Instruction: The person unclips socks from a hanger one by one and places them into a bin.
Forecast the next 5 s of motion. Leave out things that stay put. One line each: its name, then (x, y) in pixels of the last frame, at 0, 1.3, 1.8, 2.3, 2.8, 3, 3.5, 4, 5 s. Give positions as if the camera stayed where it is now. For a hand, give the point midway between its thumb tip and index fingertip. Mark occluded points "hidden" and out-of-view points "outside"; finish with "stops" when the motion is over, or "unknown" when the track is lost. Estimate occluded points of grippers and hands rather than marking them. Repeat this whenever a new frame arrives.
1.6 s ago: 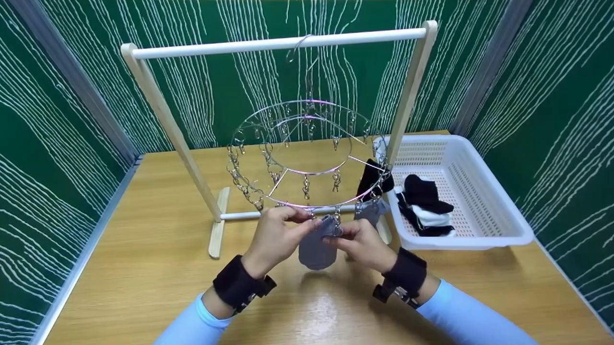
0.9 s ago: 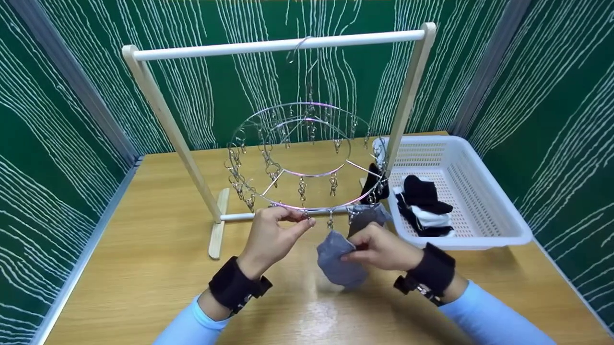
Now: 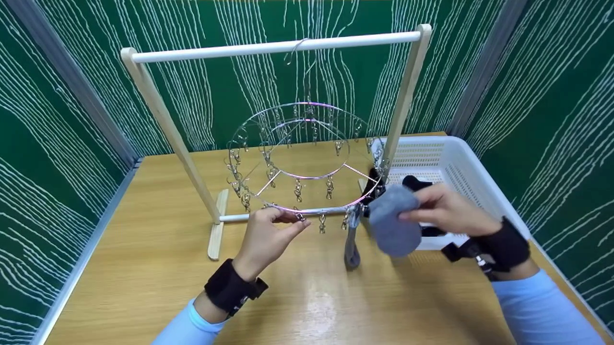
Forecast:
gray sock: (394, 221) (426, 194) (423, 200) stops
left hand: (319, 219) (315, 218) (313, 217) (311, 216) (310, 216) (310, 216) (308, 220) (299, 217) (291, 199)
right hand: (410, 217) (436, 167) (438, 191) (433, 177) (412, 171) (399, 173) (386, 180) (386, 183) (375, 195)

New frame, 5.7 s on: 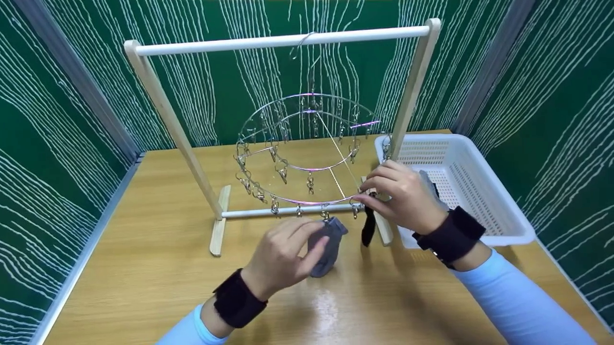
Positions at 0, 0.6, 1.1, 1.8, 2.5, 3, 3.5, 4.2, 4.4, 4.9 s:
gray sock: (328, 247) (328, 247) (328, 247) (328, 247) (317, 247) (316, 248) (323, 249) (346, 260) (354, 250) (400, 218)
left hand: (335, 229) (332, 217) (335, 218) (332, 213) (332, 212) (332, 212) (328, 216) (326, 212) (323, 211) (320, 211)
right hand: (370, 194) (362, 195) (365, 195) (350, 230) (339, 236) (337, 236) (336, 240) (357, 253) (369, 245) (414, 206)

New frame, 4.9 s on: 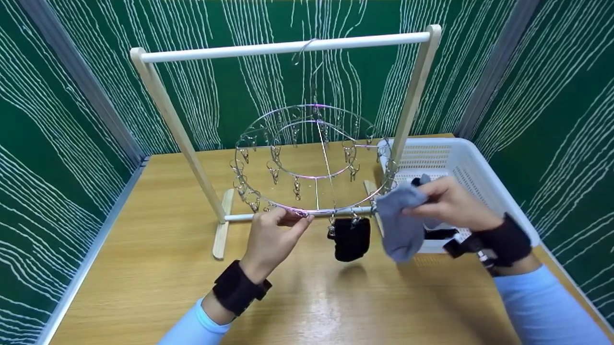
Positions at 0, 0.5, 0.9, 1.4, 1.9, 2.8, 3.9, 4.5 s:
gray sock: (401, 223) (430, 195) (429, 195) (430, 201) (431, 202) (436, 198) stops
left hand: (322, 215) (322, 216) (322, 217) (321, 217) (320, 217) (315, 217) (310, 218) (298, 203)
right hand: (416, 211) (442, 177) (441, 180) (446, 191) (447, 193) (415, 168) (389, 190) (384, 196)

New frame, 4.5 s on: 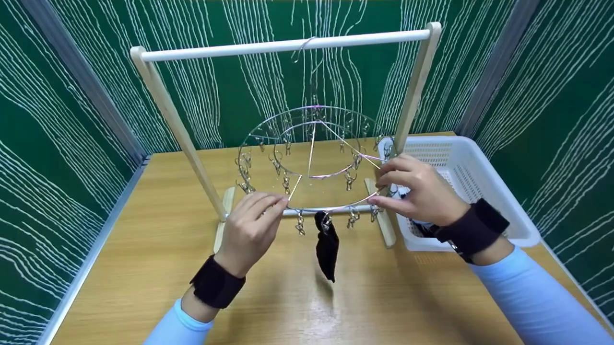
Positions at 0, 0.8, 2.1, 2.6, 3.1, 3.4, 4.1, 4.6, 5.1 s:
black sock: (327, 247) (327, 247) (327, 247) (327, 247) (325, 239) (325, 241) (329, 249) (350, 259) (395, 234)
left hand: (298, 201) (314, 222) (327, 220) stops
right hand: (384, 195) (375, 195) (382, 200) (364, 229) (345, 237) (340, 237) (347, 245) (361, 253) (408, 225)

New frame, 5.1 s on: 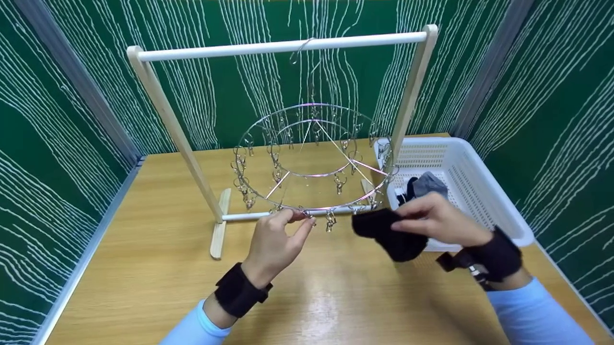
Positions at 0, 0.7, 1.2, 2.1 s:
black sock: (392, 234) (426, 189) (428, 189) (426, 199)
right hand: (405, 226) (439, 176) (439, 176) (445, 203)

